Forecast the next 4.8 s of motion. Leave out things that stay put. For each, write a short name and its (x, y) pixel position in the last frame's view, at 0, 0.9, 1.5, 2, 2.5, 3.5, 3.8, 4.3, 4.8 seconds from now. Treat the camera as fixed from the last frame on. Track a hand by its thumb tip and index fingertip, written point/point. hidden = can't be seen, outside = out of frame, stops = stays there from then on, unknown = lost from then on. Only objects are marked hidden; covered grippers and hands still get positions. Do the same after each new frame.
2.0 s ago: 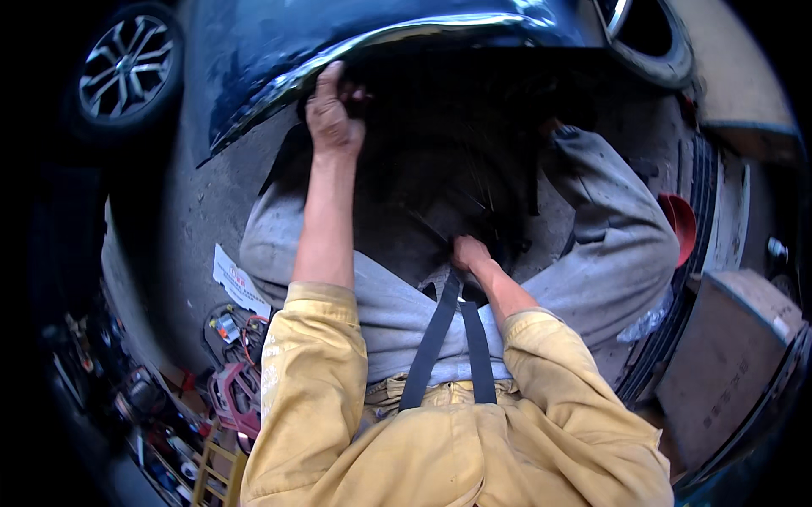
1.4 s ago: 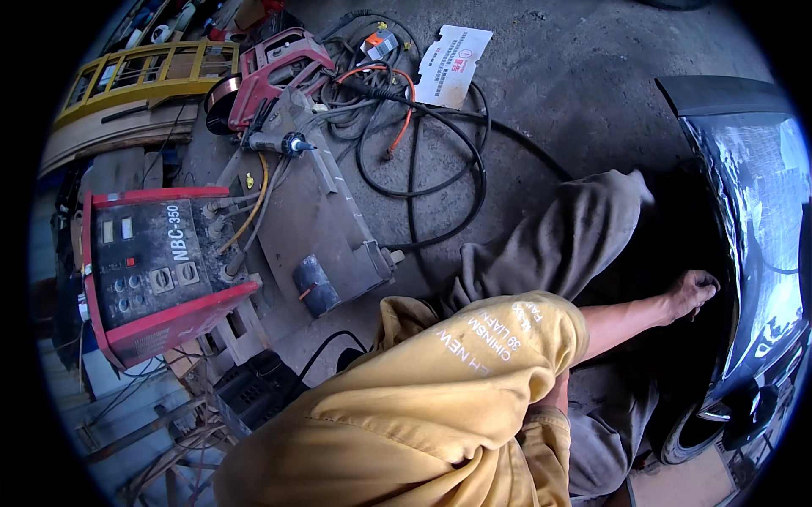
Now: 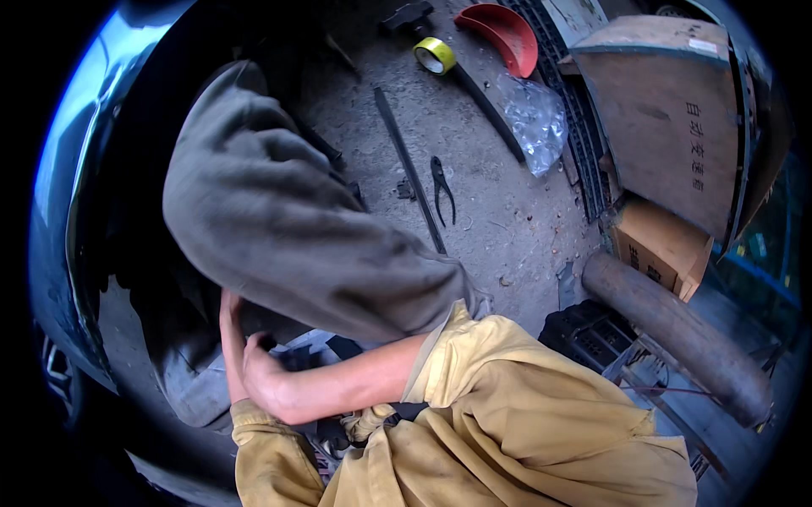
dark metal slip-joint pliers: (440, 185) (439, 179) (534, 79) (121, 274) (107, 264) (122, 271) (107, 273) (116, 268) (110, 282)
left hand: (250, 261)/(257, 262) (86, 302)/(86, 281) (87, 295)/(91, 286) (126, 292)/(126, 258) (107, 266)/(129, 261) (115, 279)/(133, 271) (110, 284)/(115, 249) (106, 281)/(125, 262) (114, 288)/(127, 280)
right hand: (281, 387)/(273, 371) (433, 194)/(448, 183) (500, 95)/(504, 82) (137, 282)/(121, 261) (124, 272)/(115, 249) (143, 280)/(144, 276) (131, 282)/(125, 278) (140, 275)/(130, 267) (120, 279)/(125, 271)

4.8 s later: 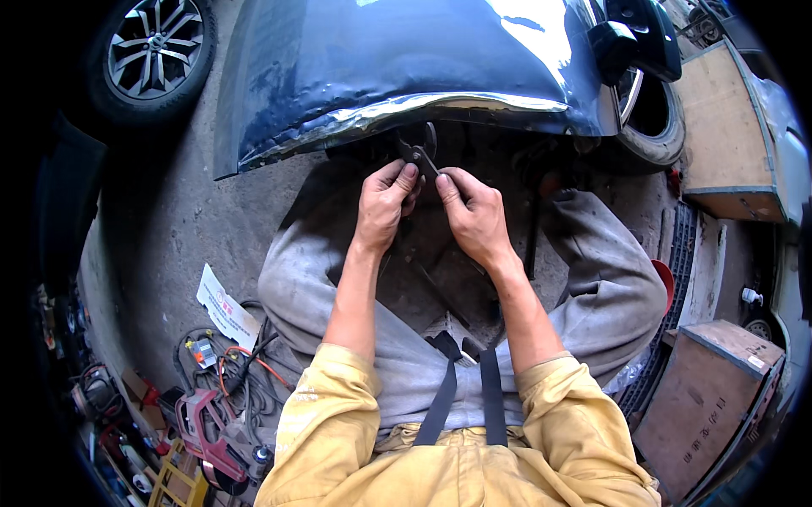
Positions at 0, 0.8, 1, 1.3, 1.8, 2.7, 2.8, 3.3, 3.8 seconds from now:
dark metal slip-joint pliers: (421, 160) (441, 191) (438, 189) (431, 177) (424, 170) (413, 151) stops
left hand: (412, 164)/(422, 178) (431, 206)/(438, 174) (432, 200)/(439, 171) (427, 172)/(436, 173) (415, 160)/(433, 168) (393, 139)/(421, 142) (395, 138)/(422, 140) (395, 137)/(428, 141) (402, 138)/(429, 151)
right hand: (443, 178)/(441, 177) (472, 214)/(467, 217) (471, 215)/(468, 218) (448, 212)/(447, 215) (421, 210)/(422, 212) (413, 183)/(420, 191) (413, 181)/(419, 188) (413, 179)/(418, 176) (419, 190)/(419, 192)

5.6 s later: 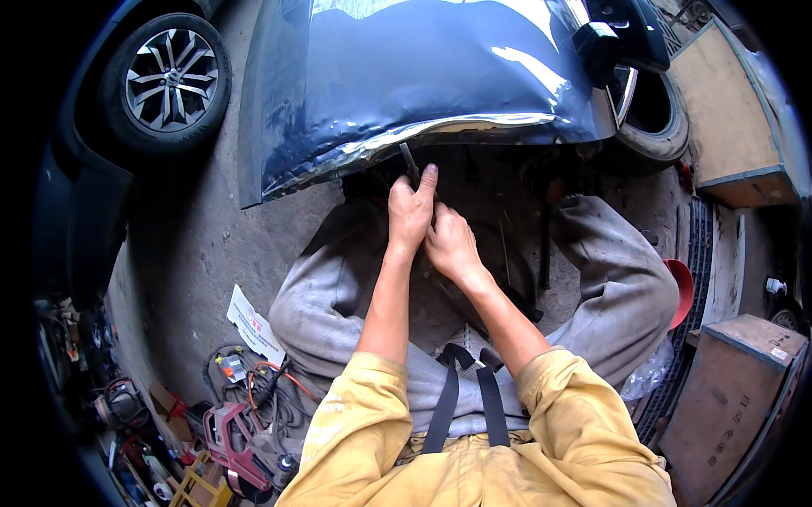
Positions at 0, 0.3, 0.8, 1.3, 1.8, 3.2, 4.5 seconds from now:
left hand: (433, 164)/(427, 187) (427, 170)/(422, 184) (423, 178)/(423, 196) (425, 168)/(436, 180) (422, 182)/(409, 194) (424, 161)/(430, 180) (422, 163)/(418, 176)
right hand: (421, 220)/(432, 212) (429, 206)/(441, 214) (429, 207)/(442, 214) (426, 206)/(432, 202) (434, 212)/(443, 216) (412, 200)/(420, 170) (406, 206)/(414, 181)

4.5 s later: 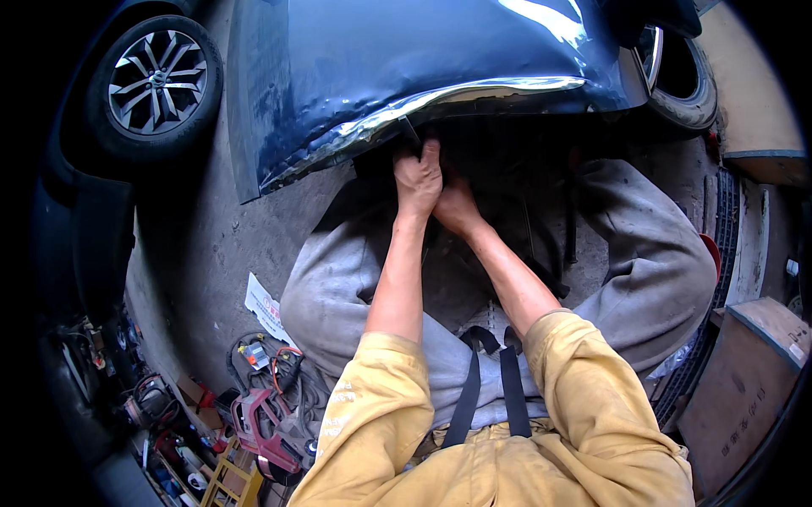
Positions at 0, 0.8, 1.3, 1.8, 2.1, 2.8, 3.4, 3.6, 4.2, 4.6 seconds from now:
dark metal slip-joint pliers: (414, 139) (403, 142) (402, 141) (400, 145) (396, 140) (391, 144) (395, 144) (396, 143) (386, 147) (380, 149)
left hand: (432, 133)/(430, 147) (426, 135)/(432, 162) (425, 122)/(431, 144) (421, 126)/(428, 157) (422, 131)/(422, 159) (414, 128)/(415, 148) (426, 129)/(428, 158) (424, 129)/(425, 161) (419, 135)/(406, 141) (406, 134)/(408, 165)
right hand: (418, 181)/(425, 152) (409, 189)/(421, 181) (425, 177)/(424, 162) (417, 181)/(422, 172) (410, 194)/(421, 194) (402, 184)/(403, 167) (407, 186)/(411, 170) (410, 187)/(413, 169) (398, 201)/(389, 188) (401, 196)/(405, 179)

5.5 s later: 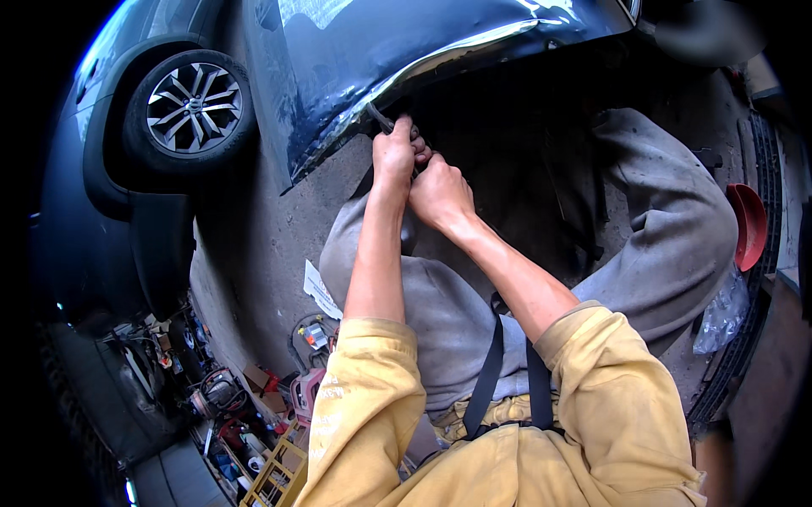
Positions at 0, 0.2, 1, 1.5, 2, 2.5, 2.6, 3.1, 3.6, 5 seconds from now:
dark metal slip-joint pliers: (387, 125) (392, 126) (390, 125) (398, 129) (403, 122) (406, 121) (407, 122) (408, 120) (410, 120) (416, 121)
left hand: (409, 109)/(411, 131) (410, 107)/(417, 133) (407, 106)/(412, 132) (414, 106)/(423, 132) (416, 101)/(428, 130) (417, 100)/(434, 130) (417, 100)/(434, 128) (415, 99)/(435, 124) (417, 102)/(429, 127) (440, 123)/(449, 131)
right hand: (416, 171)/(429, 163) (431, 170)/(436, 156) (418, 170)/(429, 168) (440, 172)/(445, 157) (435, 162)/(443, 153) (442, 163)/(446, 151) (443, 164)/(446, 151) (449, 164)/(453, 151) (440, 157)/(448, 151) (441, 153)/(452, 147)

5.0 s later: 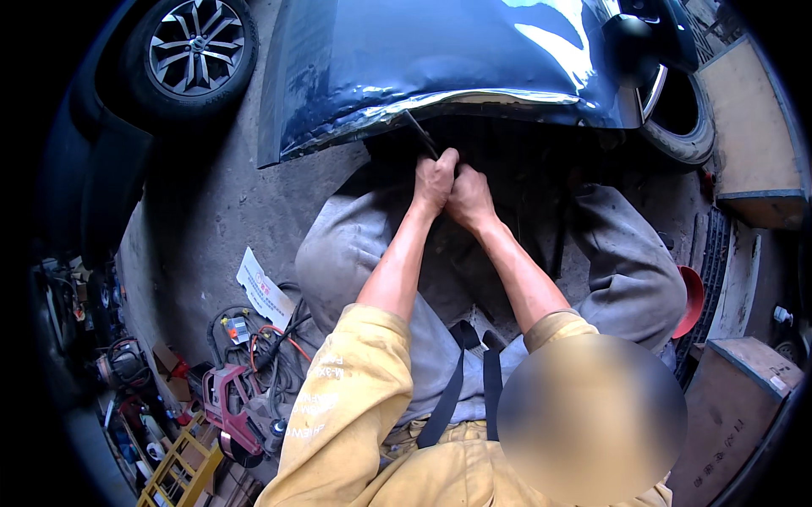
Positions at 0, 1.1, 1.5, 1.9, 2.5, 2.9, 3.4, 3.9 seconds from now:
left hand: (451, 150)/(454, 161) (449, 148)/(459, 162) (448, 143)/(458, 160) (444, 146)/(453, 152) (438, 140)/(436, 158) (443, 142)/(450, 161) (446, 140)/(453, 162) (444, 136)/(444, 153)
right hand: (438, 179)/(448, 176) (446, 177)/(453, 167) (445, 172)/(454, 159) (439, 176)/(450, 163) (430, 186)/(436, 182) (438, 186)/(450, 170) (440, 186)/(451, 175) (428, 185)/(435, 183)

